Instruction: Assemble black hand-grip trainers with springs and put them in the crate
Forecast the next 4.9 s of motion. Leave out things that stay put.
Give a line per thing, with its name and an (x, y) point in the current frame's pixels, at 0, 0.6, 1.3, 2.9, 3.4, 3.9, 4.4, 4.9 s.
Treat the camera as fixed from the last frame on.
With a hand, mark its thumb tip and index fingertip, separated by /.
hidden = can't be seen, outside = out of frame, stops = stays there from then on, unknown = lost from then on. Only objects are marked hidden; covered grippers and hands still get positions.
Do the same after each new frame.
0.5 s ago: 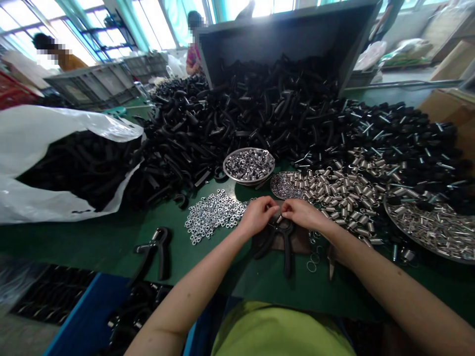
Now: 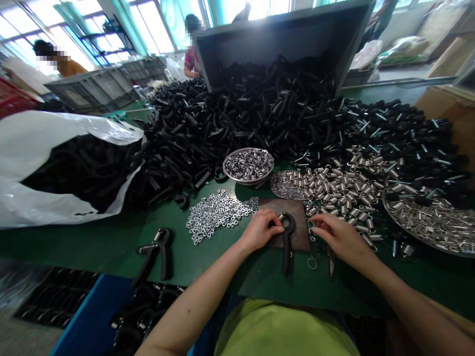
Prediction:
black hand-grip trainer: (283, 235) (283, 236) (284, 236) (153, 251) stops
wooden-handled hammer: (336, 257) (359, 241) (304, 219) (356, 263) stops
left hand: (284, 230)/(281, 229) (283, 229)/(281, 227) (282, 232)/(278, 223) (144, 251)/(142, 254) (254, 163)/(256, 160) (266, 136)/(259, 134) (272, 119)/(261, 115) (240, 188)/(237, 182)
right hand: (316, 228)/(310, 223) (365, 253)/(354, 239) (311, 229)/(302, 218) unknown

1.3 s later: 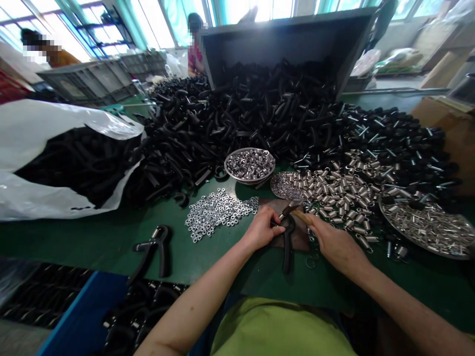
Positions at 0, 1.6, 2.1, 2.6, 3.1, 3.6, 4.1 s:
black hand-grip trainer: (284, 235) (152, 248) stops
wooden-handled hammer: (304, 219) (354, 262) stops
black plastic grip handle: hidden hidden hidden hidden hidden (234, 188) (244, 212)
left hand: (283, 230)/(279, 222) (144, 248)/(141, 251) (257, 162)/(259, 160) (268, 136)/(261, 134) (276, 119)/(265, 115) (243, 186)/(240, 180) (244, 220)/(248, 213)

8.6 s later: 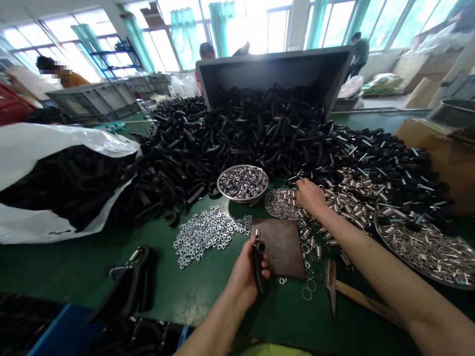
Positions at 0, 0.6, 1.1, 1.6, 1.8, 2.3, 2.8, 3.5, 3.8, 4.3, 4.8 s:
black plastic grip handle: (258, 267) (261, 274) (257, 275) (258, 259) (265, 257) (270, 257) (269, 256) (270, 259) (270, 258) (269, 255) (259, 263)
steel coil spring: (258, 233) (255, 242) (250, 244) (259, 238) (269, 232) (281, 242) (280, 244) (280, 243) (280, 243) (281, 242) (261, 233)
black-knobbed adjustment screw: (298, 181) (267, 261) (270, 264) (273, 259) (279, 260) (275, 266) (276, 265) (275, 265) (276, 266) (276, 262) (251, 241)
left hand: (257, 237)/(266, 250) (260, 249)/(264, 256) (257, 253)/(262, 257) unknown
right hand: (299, 190)/(296, 187) (276, 259)/(270, 256) (274, 267)/(270, 255) (277, 254)/(273, 256) (279, 248)/(276, 265) (274, 203)/(272, 205) (284, 195)/(281, 193) (270, 241)/(272, 247) (277, 236)/(276, 237) (291, 210)/(291, 212) (294, 216)/(292, 215)

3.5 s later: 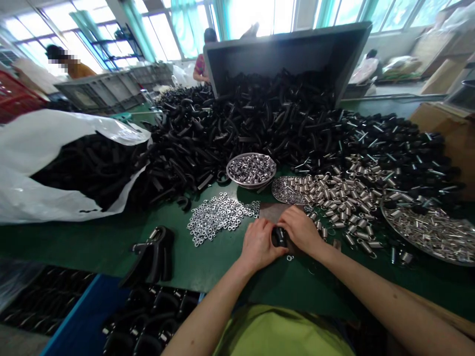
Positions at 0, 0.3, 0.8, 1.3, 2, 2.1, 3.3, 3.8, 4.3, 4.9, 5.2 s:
wooden-handled hammer: (338, 247) (338, 247) (338, 247) (338, 247) (338, 247) (338, 247) (346, 232) (301, 234) (350, 261) (354, 259) (357, 257)
black plastic grip handle: (278, 237) (278, 237) (277, 234) (268, 240) (272, 245) (272, 245) (277, 236) (277, 237) (275, 228) (308, 258) (306, 261)
steel coil spring: (288, 224) (288, 223) (287, 223) (269, 214) (276, 216) (279, 218) (287, 226) (286, 220) (284, 214) (288, 217) (290, 219)
black-knobbed adjustment screw: (283, 243) (283, 244) (283, 240) (260, 221) (264, 225) (266, 227) (282, 244) (284, 239) (286, 234) hidden hidden
left hand: (287, 250)/(278, 228) (287, 250)/(280, 224) (289, 244)/(280, 220) (259, 215)/(269, 223) (262, 221)/(276, 228) (267, 224)/(276, 227) (285, 252)/(276, 228) (285, 251)/(275, 228) (293, 241)/(274, 224) (192, 187)/(200, 185) (184, 180)/(189, 181)
right hand: (278, 222)/(280, 227) (285, 217)/(284, 219) (298, 195)/(297, 197) (302, 198)/(299, 198) (282, 228)/(284, 229) (282, 230)/(282, 225) (350, 248)/(340, 232) (316, 241)/(305, 228) (352, 274)/(344, 250) (298, 233)/(295, 231) (299, 231)/(296, 231)

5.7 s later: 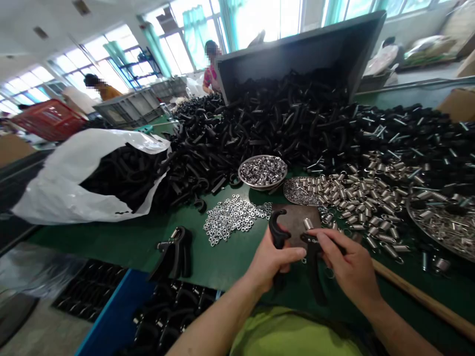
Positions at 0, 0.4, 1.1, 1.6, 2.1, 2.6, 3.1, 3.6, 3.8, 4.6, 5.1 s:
black plastic grip handle: (314, 271) (314, 285) (311, 284) (311, 291) (305, 265) (303, 259) stops
steel coil spring: (308, 224) (304, 231) (303, 238) (304, 246) (297, 226) stops
black hooked grip handle: (277, 234) (286, 241) (283, 248) (286, 253) (288, 231) (280, 244) (280, 244) (280, 244) (280, 244) (280, 244) (285, 228)
left hand: (304, 251)/(286, 231) (320, 263)/(298, 236) (312, 271)/(288, 225) (313, 280)/(294, 232) (303, 239)/(295, 217) (292, 197)/(290, 197) (288, 193)/(289, 193) (294, 186)/(296, 186) (295, 187)/(296, 186) (283, 221)/(285, 220) (292, 230)/(290, 233)
right hand: (318, 235)/(307, 234) (312, 244)/(303, 245) (297, 241)/(296, 247) (298, 247)/(300, 251) (301, 225)/(307, 230) (308, 200)/(310, 194) (293, 192)/(293, 186) (313, 189)/(309, 189) (313, 190)/(307, 190) (302, 183)/(301, 180) (296, 212)/(297, 216)

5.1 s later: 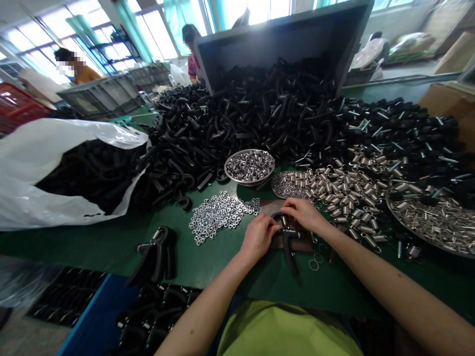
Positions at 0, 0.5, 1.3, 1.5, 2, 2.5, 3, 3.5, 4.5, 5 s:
wooden-handled hammer: (334, 254) (334, 254) (307, 224) (341, 234) (300, 242) (323, 250) (346, 257) stops
black plastic grip handle: (289, 253) (290, 252) (290, 253) (290, 250) (288, 255) (262, 228) (271, 233) (268, 241) stops
black-knobbed adjustment screw: (301, 235) (301, 235) (302, 235) (300, 234) (285, 222) (269, 209) (268, 218) (268, 226) hidden hidden
black hooked grip handle: (273, 223) (278, 219) (273, 223) (273, 222) (272, 222) (279, 245) (290, 246) stops
left hand: (278, 226)/(277, 229) (284, 230)/(281, 230) (270, 243)/(280, 229) (270, 243)/(277, 227) (269, 243)/(272, 230) (280, 240)/(281, 231) (274, 230)/(276, 219) (280, 192)/(279, 193) (274, 217)/(270, 221) (287, 230)/(283, 229)
right hand: (283, 207)/(284, 212) (284, 215)/(282, 213) (314, 230)/(304, 220) (346, 244)/(337, 235) (316, 255)/(304, 237) unknown

